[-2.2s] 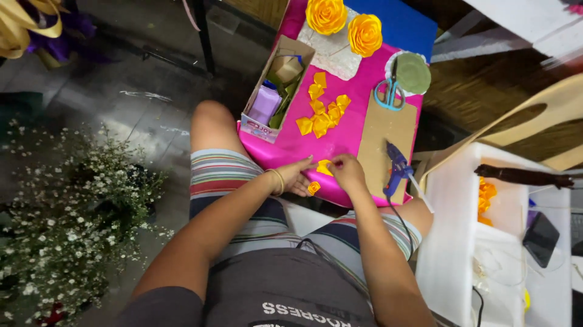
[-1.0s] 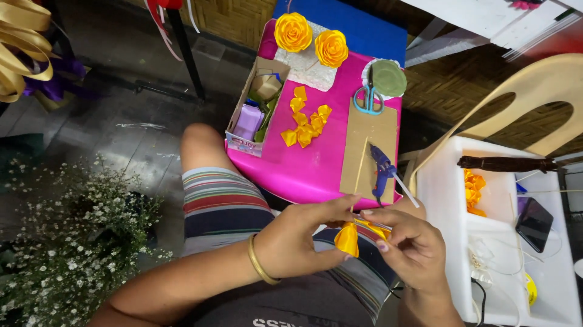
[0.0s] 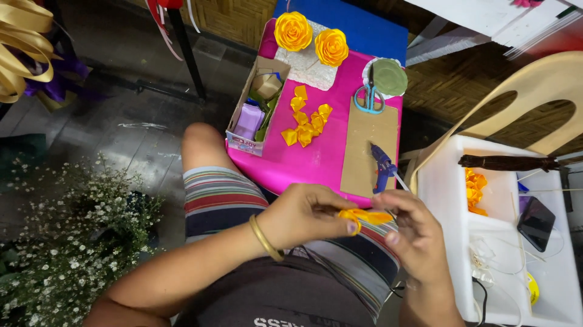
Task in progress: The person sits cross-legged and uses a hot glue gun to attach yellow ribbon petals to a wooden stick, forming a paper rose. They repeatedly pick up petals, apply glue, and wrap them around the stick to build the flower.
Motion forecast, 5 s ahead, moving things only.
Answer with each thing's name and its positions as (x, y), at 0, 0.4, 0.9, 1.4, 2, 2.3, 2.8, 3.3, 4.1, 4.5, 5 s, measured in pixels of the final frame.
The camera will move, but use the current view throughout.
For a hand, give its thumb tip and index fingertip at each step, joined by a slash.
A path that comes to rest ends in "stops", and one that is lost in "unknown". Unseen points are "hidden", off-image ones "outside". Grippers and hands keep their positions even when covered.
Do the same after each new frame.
yellow ribbon rose on a wooden stick: (350, 219) (347, 208) (350, 200) (355, 199) (364, 212) (367, 224) (390, 235) (409, 242) (409, 246) stops
yellow ribbon petal: (375, 217) (369, 206) (368, 204) (366, 205) hidden hidden hidden hidden hidden hidden hidden
left hand: (354, 229)/(358, 209) (347, 207)/(352, 202) (351, 200)/(351, 198) (357, 198)/(344, 200) (366, 214)/(349, 211) (369, 226)/(354, 190) (341, 206)/(341, 202) (311, 178)/(311, 192) (229, 171)/(202, 148) stops
right hand: (389, 232)/(383, 199) (382, 213)/(369, 203) (373, 210)/(365, 213) (366, 218)/(360, 209) (362, 220)/(371, 206) (352, 238)/(355, 223) (374, 246)/(368, 233) (395, 257)/(384, 241) (393, 258)/(383, 243) stops

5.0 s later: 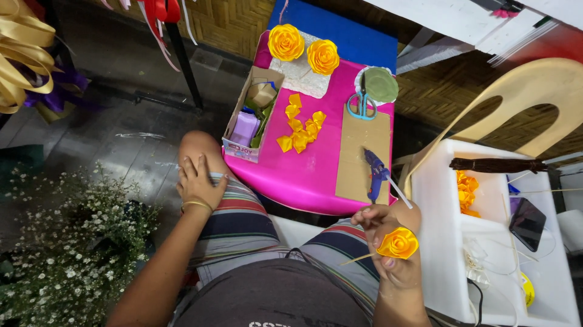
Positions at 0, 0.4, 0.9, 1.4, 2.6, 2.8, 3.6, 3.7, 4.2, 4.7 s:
yellow ribbon rose on a wooden stick: (399, 244) (398, 244) (398, 244) (397, 242) (339, 215) (331, 215) (334, 230) (335, 227) (273, 210) (273, 198)
left hand: (226, 176)/(202, 155) (226, 176)/(202, 155) (225, 176)/(202, 155) (226, 177)/(203, 155) (337, 234)/(328, 236) (336, 235)/(336, 230) (333, 244)/(341, 216) (324, 259)/(339, 194) (248, 176)/(281, 192) (262, 181)/(269, 191)
right hand: (383, 256)/(374, 243) (384, 257)/(373, 245) (383, 256)/(373, 244) (382, 256)/(372, 244) (347, 267)/(344, 191) (331, 248)/(335, 208) (325, 240)/(324, 234) (325, 234)/(318, 220) (308, 200)/(307, 191) (288, 143)/(294, 137)

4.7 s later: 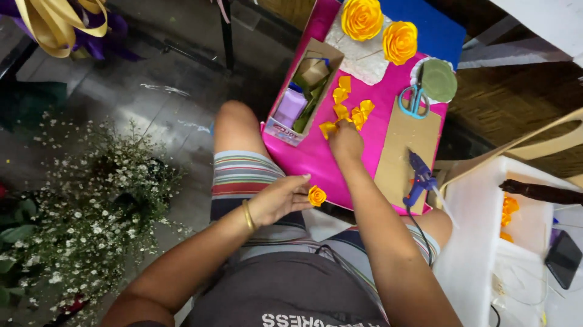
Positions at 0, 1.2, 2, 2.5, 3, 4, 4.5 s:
yellow ribbon rose on a wooden stick: (316, 195) (328, 194) stops
yellow ribbon petal: (327, 129) (343, 170) stops
blue hot glue gun: (422, 176) (422, 176) (377, 187) (368, 187) (372, 187) (402, 184) (424, 171)
left hand: (309, 176)/(312, 185) (325, 154)/(333, 168) stops
right hand: (331, 132)/(338, 126) (379, 179)/(376, 183) (365, 190)/(372, 198) (360, 194)/(369, 203) (364, 193)/(373, 203) (392, 188)/(394, 197) (413, 173)/(418, 179)

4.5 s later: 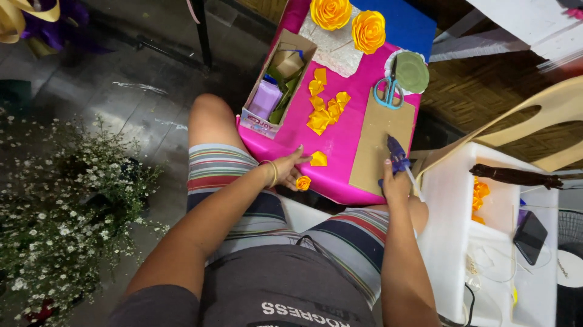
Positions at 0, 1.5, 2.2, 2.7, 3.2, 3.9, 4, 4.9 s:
yellow ribbon rose on a wooden stick: (302, 183) (334, 196) (399, 240) (401, 241) (378, 215) (373, 203) (374, 202) (385, 208)
yellow ribbon petal: (319, 159) (382, 173) (410, 232) (416, 241) (405, 216) (397, 210) (395, 209) (391, 212)
blue hot glue gun: (398, 157) (423, 165) stops
left hand: (300, 143)/(310, 157) (340, 203)/(341, 180) (386, 253)/(415, 203) (397, 255)/(415, 219) (382, 225)/(389, 207) (378, 206)/(376, 199) (379, 205)/(373, 199) (390, 209)/(373, 205)
right hand: (388, 159)/(394, 166) (395, 182)/(398, 184) (423, 246)/(433, 249) (436, 252)/(439, 254) (435, 235)/(422, 204) (412, 218)/(402, 216) (409, 218)/(399, 216) (390, 219)/(400, 218)

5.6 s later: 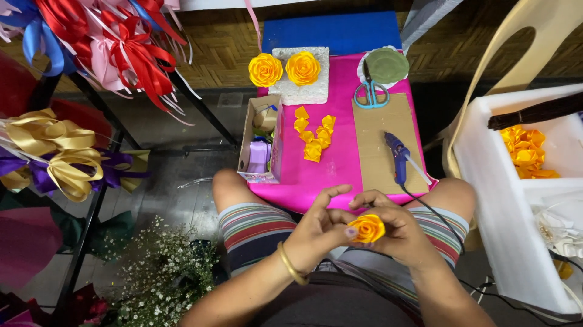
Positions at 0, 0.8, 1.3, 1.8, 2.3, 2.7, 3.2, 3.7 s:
yellow ribbon rose on a wooden stick: (366, 229) (366, 238) (365, 238) (365, 238) (366, 237) (366, 235) (355, 235) (345, 222)
left hand: (355, 232)/(350, 191) (355, 249)/(342, 212) (355, 250)/(342, 213) (356, 250)/(342, 212) (356, 249)/(342, 210) (356, 248)/(342, 210) (355, 249)/(345, 197) (349, 240)/(331, 192)
right hand: (359, 243)/(357, 232) (357, 253)/(352, 242) (358, 253)/(352, 241) (356, 252)/(352, 243) (356, 250)/(352, 238) (356, 250)/(354, 241) (353, 253)/(344, 235) (344, 255)/(340, 231)

